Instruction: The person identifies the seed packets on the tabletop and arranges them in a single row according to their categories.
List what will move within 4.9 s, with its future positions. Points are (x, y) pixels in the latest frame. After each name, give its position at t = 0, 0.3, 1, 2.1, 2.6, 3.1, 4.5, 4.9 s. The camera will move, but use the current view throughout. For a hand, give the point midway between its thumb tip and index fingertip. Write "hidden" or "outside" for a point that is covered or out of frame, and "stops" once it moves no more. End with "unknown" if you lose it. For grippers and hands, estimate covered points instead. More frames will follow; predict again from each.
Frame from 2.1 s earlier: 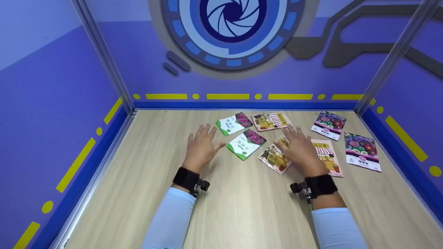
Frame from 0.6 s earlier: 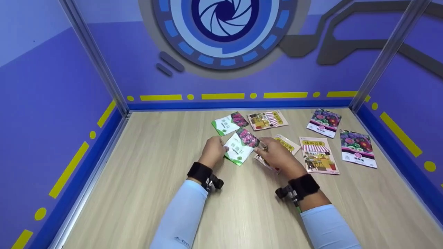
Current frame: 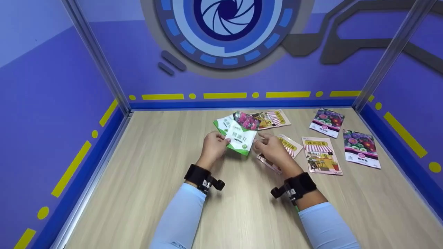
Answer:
green and white lupin seed packet: (242, 133) (240, 129) (243, 128) (240, 127) (240, 127) (240, 125) (179, 140) (170, 145)
left hand: (230, 143) (229, 140) (232, 138) (231, 138) (231, 138) (232, 138) (172, 149) (160, 154)
right hand: (259, 139) (254, 137) (257, 135) (256, 133) (255, 133) (256, 132) (276, 156) (276, 156)

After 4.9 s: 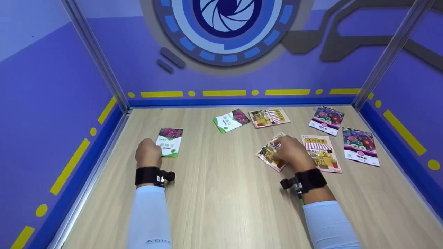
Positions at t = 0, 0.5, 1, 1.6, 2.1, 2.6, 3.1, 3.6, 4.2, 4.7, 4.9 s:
green and white lupin seed packet: (169, 142) (170, 142) (161, 139) stops
green and white lupin seed packet: (231, 120) (231, 120) (231, 120) (231, 120) (231, 120) (231, 119) (221, 136) (219, 136) (198, 138) (184, 140) (184, 140)
left hand: (159, 151) (175, 149) (165, 149) (172, 142) (221, 144) (230, 143) (229, 149) (225, 148) (206, 150) (193, 151) (191, 151)
right hand: (275, 153) (275, 154) (275, 154) (275, 154) (271, 151) (267, 149) (265, 151) (266, 153) (266, 153) (259, 152) (253, 156)

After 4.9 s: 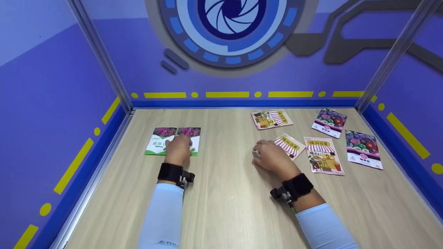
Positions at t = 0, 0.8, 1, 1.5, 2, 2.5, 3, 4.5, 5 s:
pink seed packet with striped awning: (284, 149) (284, 149) (284, 149) (279, 152) (256, 153) (247, 153) (237, 147) (214, 142) (213, 142)
left hand: (194, 152) (192, 151) (197, 149) (214, 148) (231, 156) (239, 163) (232, 160) (211, 156) (211, 155)
right hand: (256, 157) (263, 154) (276, 151) (287, 162) (266, 161) (253, 160) (248, 161) (228, 165) (229, 164)

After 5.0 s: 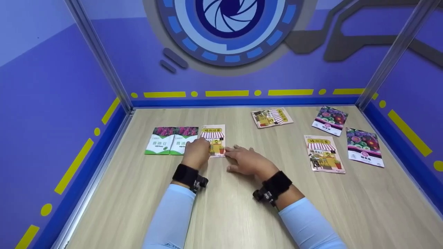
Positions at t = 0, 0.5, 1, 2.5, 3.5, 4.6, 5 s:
pink seed packet with striped awning: (272, 118) (272, 118) (268, 117) (240, 139) (237, 140) stops
left hand: (211, 154) (210, 153) (211, 153) (238, 163) (233, 163) (233, 161) (235, 160)
right hand: (229, 163) (247, 138) (258, 136) (247, 154) (243, 155) (251, 148) (285, 142)

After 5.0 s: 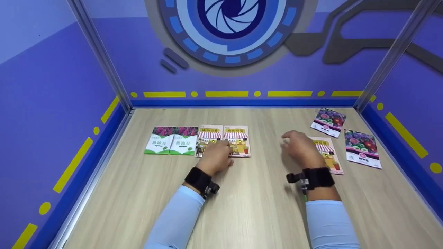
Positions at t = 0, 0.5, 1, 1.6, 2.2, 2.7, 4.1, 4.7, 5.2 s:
pink seed packet with striped awning: (324, 155) (322, 154) (314, 150) (283, 143) (267, 144) stops
left hand: (234, 160) (236, 160) (239, 160) (255, 162) (260, 168) (259, 166) (257, 169) stops
right hand: (284, 143) (316, 153) (310, 156) (282, 150) (269, 151) (272, 157) (279, 151) (306, 141) (313, 140)

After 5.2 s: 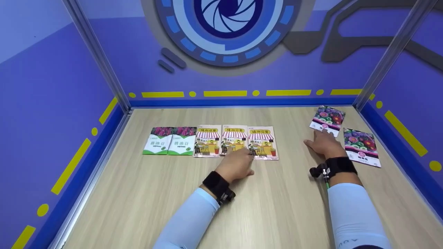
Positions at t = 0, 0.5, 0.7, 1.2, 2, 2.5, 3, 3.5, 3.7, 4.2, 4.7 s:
purple flower seed packet: (327, 121) (315, 126) (312, 128) (302, 134) (291, 142) stops
purple flower seed packet: (361, 147) (361, 147) (361, 147) (361, 147) (361, 147) (361, 147) (361, 147) (361, 147) (362, 146) (334, 142) hidden
right hand: (312, 139) (313, 144) (312, 146) (302, 148) (291, 154) (290, 153) (301, 145) (340, 147) (346, 156) (330, 154) unknown

